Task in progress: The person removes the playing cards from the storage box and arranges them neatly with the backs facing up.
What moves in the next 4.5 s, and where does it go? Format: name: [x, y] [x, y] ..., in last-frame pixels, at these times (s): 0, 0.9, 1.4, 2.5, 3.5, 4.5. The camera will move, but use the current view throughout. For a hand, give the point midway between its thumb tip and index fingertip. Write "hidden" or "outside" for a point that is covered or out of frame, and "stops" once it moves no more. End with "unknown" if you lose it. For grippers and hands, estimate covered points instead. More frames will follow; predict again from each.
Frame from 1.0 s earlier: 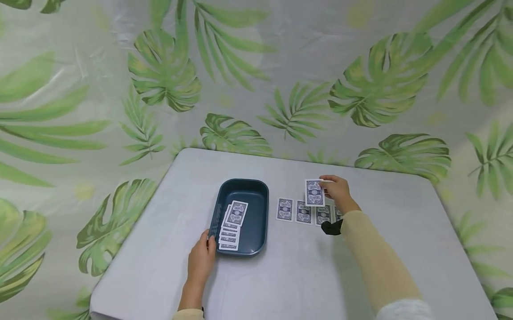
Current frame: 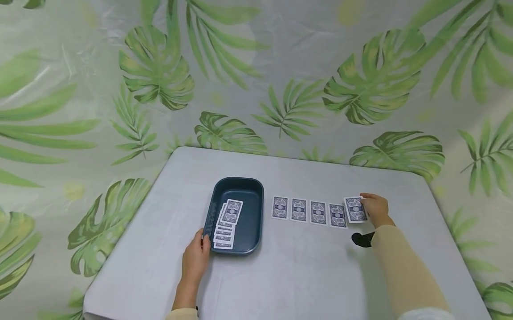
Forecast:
blue-backed playing card: [232, 212] [232, 212] [232, 212] [232, 212] [231, 212] [251, 199]
right hand: [364, 198] [371, 206] [347, 185] [245, 188] [240, 208] [258, 184]

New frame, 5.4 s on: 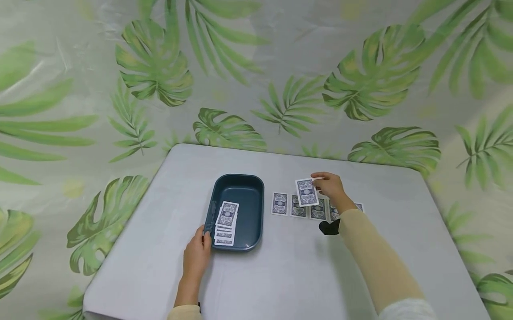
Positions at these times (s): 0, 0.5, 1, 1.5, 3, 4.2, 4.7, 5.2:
blue-backed playing card: [307, 192] [337, 198] [357, 206] [371, 212] [375, 219] stops
right hand: [316, 178] [346, 185] [367, 194] [383, 203] [391, 207] [295, 176] [248, 187] [236, 201]

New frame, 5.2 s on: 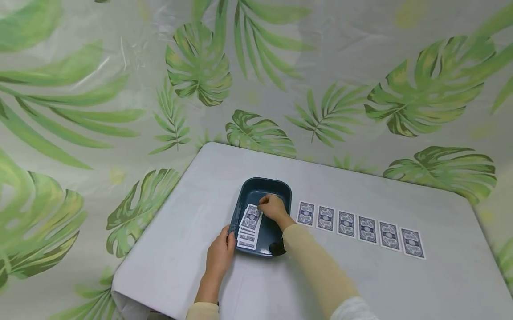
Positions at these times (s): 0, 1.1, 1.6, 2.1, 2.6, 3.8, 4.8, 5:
blue-backed playing card: [252, 217] [255, 217] [278, 215] [307, 230] [304, 245] stops
right hand: [262, 205] [267, 203] [292, 202] [318, 217] [316, 231] [316, 232] [275, 199] [269, 202]

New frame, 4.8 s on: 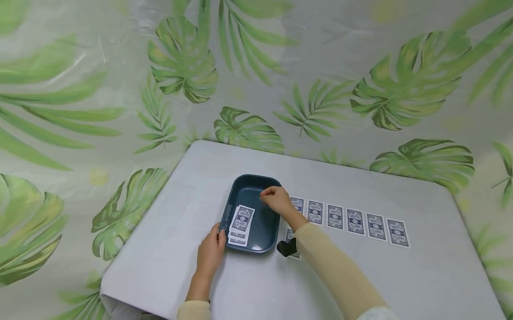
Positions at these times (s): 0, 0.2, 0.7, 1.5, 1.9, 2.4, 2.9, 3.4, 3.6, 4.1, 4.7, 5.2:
blue-backed playing card: [243, 219] [243, 219] [243, 219] [242, 221] [241, 220] [242, 217] [254, 208] [292, 203] [304, 208] [316, 229] [319, 243] [316, 245]
right hand: [264, 196] [258, 198] [255, 205] [254, 216] [255, 212] [255, 208] [266, 194] [301, 188] [314, 195] [327, 216] [330, 229] [331, 229]

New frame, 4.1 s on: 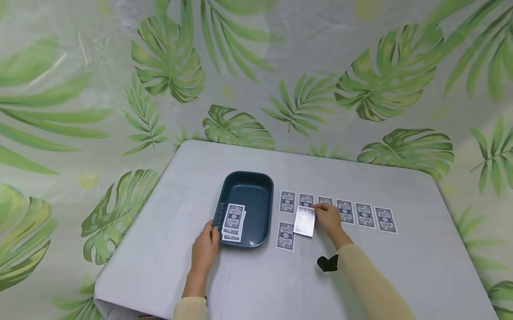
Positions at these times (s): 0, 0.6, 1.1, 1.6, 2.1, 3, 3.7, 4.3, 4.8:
blue-backed playing card: [305, 221] [307, 234] stops
blue-backed playing card: [233, 217] [233, 217] [233, 217] [233, 217] [233, 217] [233, 217] [234, 218] [233, 213] [265, 210]
right hand: [317, 208] [320, 220] [321, 220] [308, 207] [278, 189] [246, 204] [247, 211] [247, 201] [278, 196]

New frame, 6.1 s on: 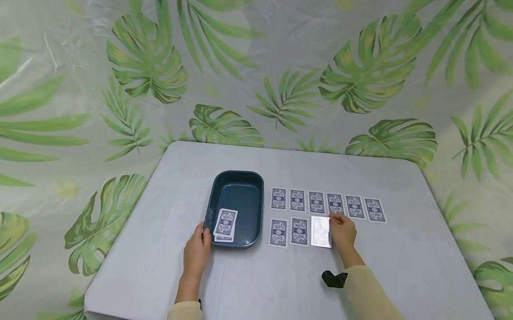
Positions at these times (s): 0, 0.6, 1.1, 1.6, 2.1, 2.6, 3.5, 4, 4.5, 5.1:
right hand: [333, 217] [335, 218] [323, 205] [294, 194] [260, 186] [243, 194] [235, 212] [236, 215] [237, 210] [239, 200]

